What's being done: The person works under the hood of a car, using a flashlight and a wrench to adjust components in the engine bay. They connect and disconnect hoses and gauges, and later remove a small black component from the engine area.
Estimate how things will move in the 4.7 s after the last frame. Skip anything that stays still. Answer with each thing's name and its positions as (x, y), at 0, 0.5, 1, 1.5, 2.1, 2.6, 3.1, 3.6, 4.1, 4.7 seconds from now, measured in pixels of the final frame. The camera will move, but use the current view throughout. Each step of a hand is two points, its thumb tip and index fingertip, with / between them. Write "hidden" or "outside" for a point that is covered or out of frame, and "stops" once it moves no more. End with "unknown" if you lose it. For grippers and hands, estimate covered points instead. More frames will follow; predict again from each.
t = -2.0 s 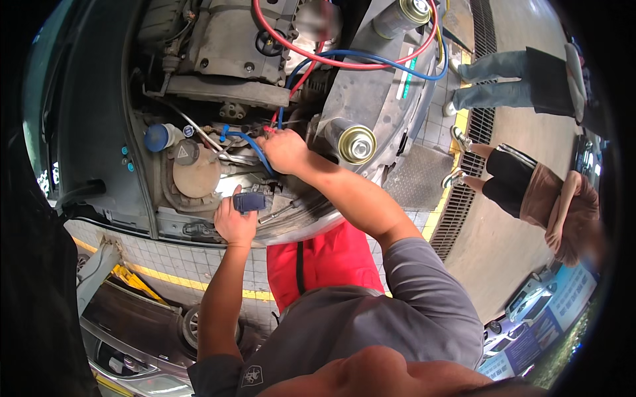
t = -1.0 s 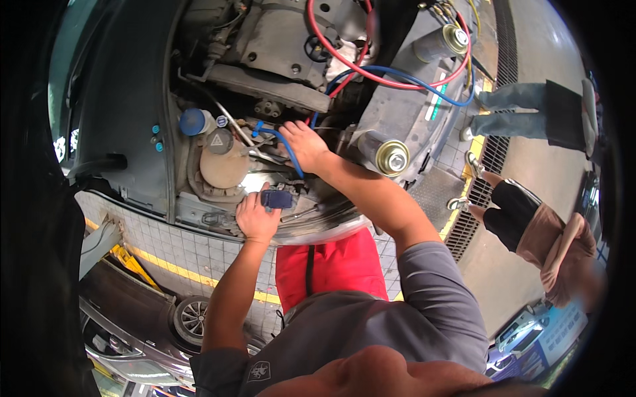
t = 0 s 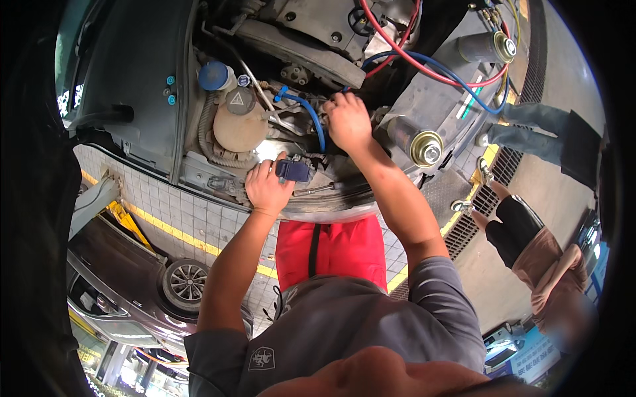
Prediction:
black flashlight: (292, 171) (306, 197) (388, 204) (464, 138) (453, 116) stops
left hand: (292, 173)/(284, 154) (304, 193)/(305, 169) (328, 204)/(326, 183) (271, 79)/(272, 69) (234, 83)/(230, 74) (233, 80)/(231, 75) (233, 90)/(222, 78) (225, 83)/(218, 75) (227, 80)/(221, 72) (231, 82)/(225, 73)
right hand: (330, 118)/(330, 107) (316, 223)/(326, 189) (380, 216)/(398, 194) (451, 132)/(473, 138) (441, 109)/(460, 120) stops

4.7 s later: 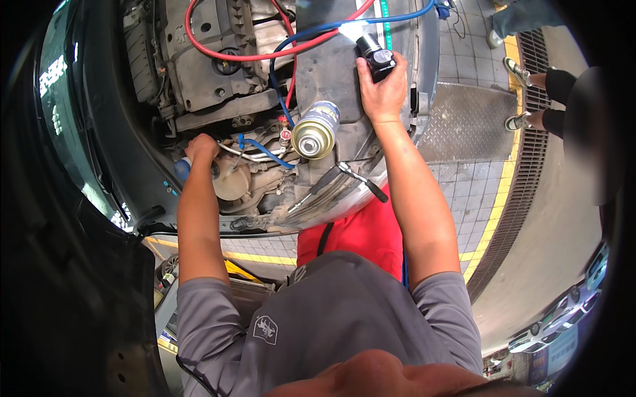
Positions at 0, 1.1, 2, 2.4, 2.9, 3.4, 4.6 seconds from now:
left hand: (212, 150)/(207, 144) (212, 149)/(208, 145) (215, 148)/(211, 143) (215, 147)/(210, 142) (215, 148)/(209, 142) (214, 144)/(208, 139) (219, 161)/(222, 144)

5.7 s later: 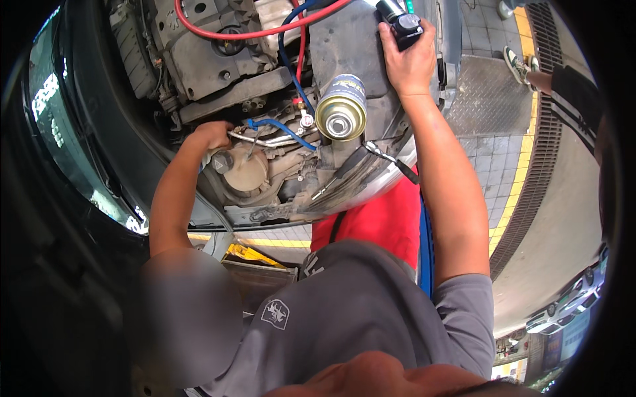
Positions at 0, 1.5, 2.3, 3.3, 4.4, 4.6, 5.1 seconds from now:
black flashlight: (401, 23) (409, 29) (412, 27) (406, 23) (415, 16) stops
blue hose with coupler: (300, 9) (288, 21) (287, 24) (284, 27) (283, 20) (278, 25) (281, 36)
left hand: (229, 148)/(232, 128) (231, 146)/(240, 132) (231, 139)/(237, 128) (229, 126)/(224, 128) (291, 204)/(277, 201) (283, 203)/(268, 204) (181, 182)/(172, 175)
right hand: (377, 26)/(414, 19) (387, 26)/(424, 17) (389, 28)/(430, 19) (377, 25)/(420, 17) (397, 19)/(423, 12) stops

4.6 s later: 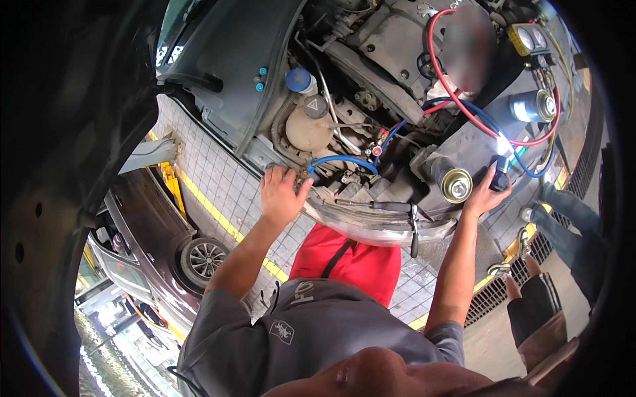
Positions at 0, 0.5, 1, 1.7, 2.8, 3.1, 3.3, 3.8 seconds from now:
blue hose with coupler: (463, 103) (471, 117) stops
left hand: (309, 183)/(296, 172) (265, 78)/(267, 65) (252, 66)/(257, 56) (322, 87)/(327, 88) (312, 85)/(313, 80) (312, 83)/(311, 79) (307, 83)/(307, 79) (299, 83)/(298, 83)

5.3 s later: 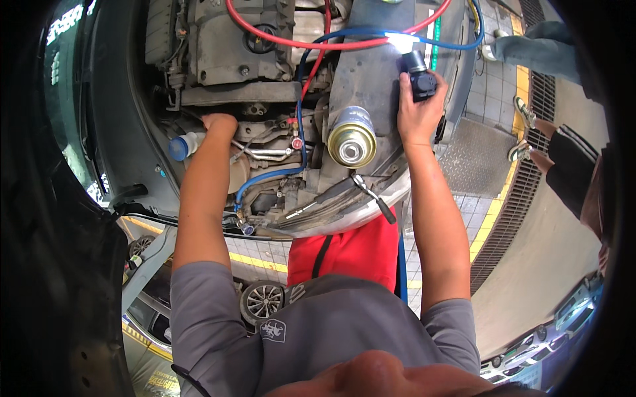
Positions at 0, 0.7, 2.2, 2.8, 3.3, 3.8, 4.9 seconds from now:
black flashlight: (419, 77) (420, 77) (418, 85) (417, 86) (418, 89) hidden (415, 95)

